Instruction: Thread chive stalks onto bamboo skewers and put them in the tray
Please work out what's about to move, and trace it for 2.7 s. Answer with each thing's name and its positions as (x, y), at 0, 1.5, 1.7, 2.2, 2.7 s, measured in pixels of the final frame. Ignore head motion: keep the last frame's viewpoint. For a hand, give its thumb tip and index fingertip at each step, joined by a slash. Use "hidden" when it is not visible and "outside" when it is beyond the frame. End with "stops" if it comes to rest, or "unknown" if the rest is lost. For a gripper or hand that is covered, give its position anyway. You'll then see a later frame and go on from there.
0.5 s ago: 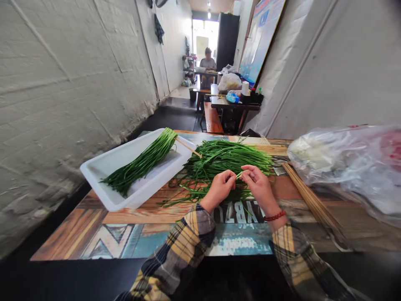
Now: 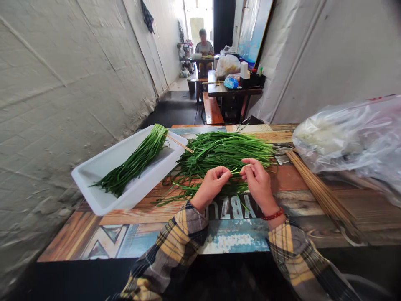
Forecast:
left hand: (233, 173)/(230, 179) (224, 172)/(222, 173) (221, 164)/(218, 157) (236, 174)/(234, 176) (235, 176)/(233, 179)
right hand: (246, 167)/(241, 162) (243, 167)/(241, 168) (242, 166)/(238, 168) (240, 166)/(237, 168) (354, 207)/(345, 201)

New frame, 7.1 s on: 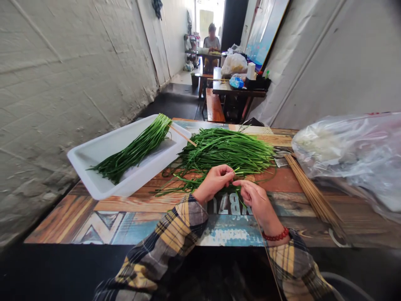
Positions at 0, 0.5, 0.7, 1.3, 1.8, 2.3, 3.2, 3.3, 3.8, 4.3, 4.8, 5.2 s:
bamboo skewer: (264, 240) (236, 225) (237, 227) (238, 213) (261, 213) (257, 209) hidden hidden hidden hidden hidden hidden
small bunch of chive stalks: (202, 184) (210, 185) (211, 188) (209, 184) stops
left hand: (237, 174)/(234, 177) (249, 187)/(243, 189) (252, 199)/(245, 200) (246, 183)/(243, 185) (235, 168)/(232, 173) (237, 169)/(232, 173) (237, 170)/(234, 172) (237, 171)/(234, 173) (239, 172)/(235, 173) (239, 173)/(234, 176) (242, 177)/(237, 179) (240, 172)/(237, 174)
right hand: (243, 183)/(234, 185) (253, 175)/(260, 163) (251, 174)/(259, 163) (254, 173)/(251, 174) (246, 175)/(240, 167) (240, 178)/(234, 175) (240, 178)/(235, 174) (240, 178)/(234, 174) (240, 178)/(237, 172) (240, 180)/(238, 170) (240, 179)/(239, 176) (242, 177)/(240, 175)

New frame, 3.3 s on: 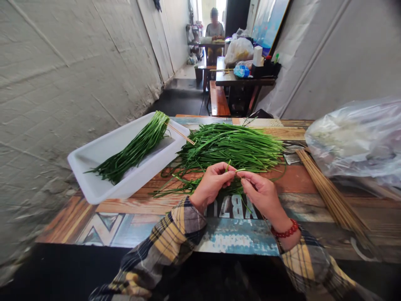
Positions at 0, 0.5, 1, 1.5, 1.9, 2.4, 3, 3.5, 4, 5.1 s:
left hand: (238, 172)/(235, 174) (240, 174)/(236, 175) (240, 175)/(234, 177) (243, 179)/(238, 181) (241, 174)/(238, 175) (241, 176)/(244, 177) (239, 173)/(239, 175) (238, 173)/(238, 174) (235, 173)/(238, 176) (237, 173)/(238, 178)

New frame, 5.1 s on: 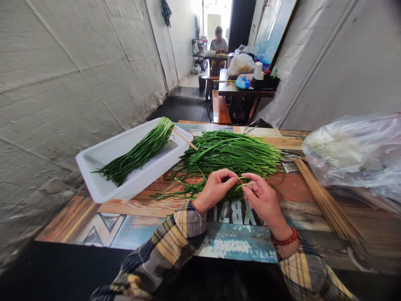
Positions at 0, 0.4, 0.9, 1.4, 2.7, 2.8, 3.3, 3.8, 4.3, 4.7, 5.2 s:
left hand: (238, 179)/(238, 183) (240, 182)/(240, 187) (243, 183)/(243, 186) (245, 187)/(244, 190) (237, 182)/(239, 184) (238, 185)/(241, 186) (239, 187)/(239, 189) (239, 183)/(243, 186) (242, 196)/(245, 191) (244, 189)/(245, 191) (252, 197)/(254, 199)
right hand: (243, 187)/(242, 176) (243, 186)/(242, 181) (247, 185)/(243, 176) (246, 192)/(245, 185) (262, 207)/(259, 203) (260, 207)/(258, 202) (258, 206)/(257, 202) (258, 207)/(256, 201) (258, 207)/(256, 202) (258, 207)/(256, 202) (258, 208)/(254, 199)

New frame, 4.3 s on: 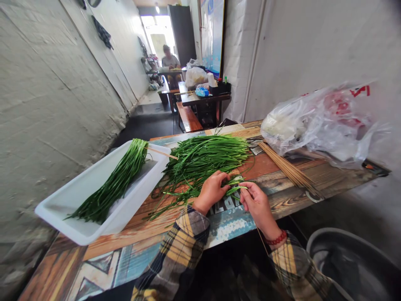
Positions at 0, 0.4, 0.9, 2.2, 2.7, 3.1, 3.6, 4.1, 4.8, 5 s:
left hand: (228, 186)/(230, 182) (228, 180)/(229, 181) (235, 183)/(237, 184) (234, 184)/(235, 186) (236, 186)/(237, 189) (236, 191)/(238, 188) (236, 190)/(239, 191) (226, 175)/(228, 176) (224, 180)/(227, 181) (222, 177)/(224, 178)
right hand: (242, 189)/(240, 186) (241, 189)/(240, 186) (241, 189)/(237, 185) (240, 191)/(235, 185) (241, 190)/(239, 181) (241, 189)/(241, 184) (243, 188)/(241, 183) (240, 190)/(241, 196) (237, 195)/(238, 203) (238, 194)/(239, 203)

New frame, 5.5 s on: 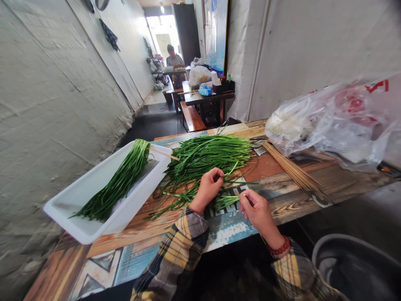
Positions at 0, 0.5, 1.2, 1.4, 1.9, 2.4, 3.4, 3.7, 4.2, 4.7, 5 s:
single chive stalk: (198, 189) (199, 189) (201, 190) (201, 190) (201, 190) (204, 192) (205, 193) (205, 193) (205, 194) stops
left hand: (220, 180)/(224, 179) (224, 177)/(229, 177) (230, 181)/(234, 182) (230, 175)/(234, 184) (231, 182)/(232, 183) (237, 188)/(242, 187) (239, 186)/(241, 188) (239, 186)/(241, 188) (240, 189)/(243, 191) (240, 187)/(243, 190) (241, 191)/(242, 190)
right hand: (240, 195)/(241, 205) (240, 194)/(241, 203) (242, 192)/(239, 195) (242, 192)/(239, 195) (243, 193)/(239, 195) (245, 192)/(241, 189) (245, 192)/(240, 189) (245, 192)/(240, 188) (245, 191)/(244, 182) (248, 190)/(246, 186) (253, 188)/(246, 183)

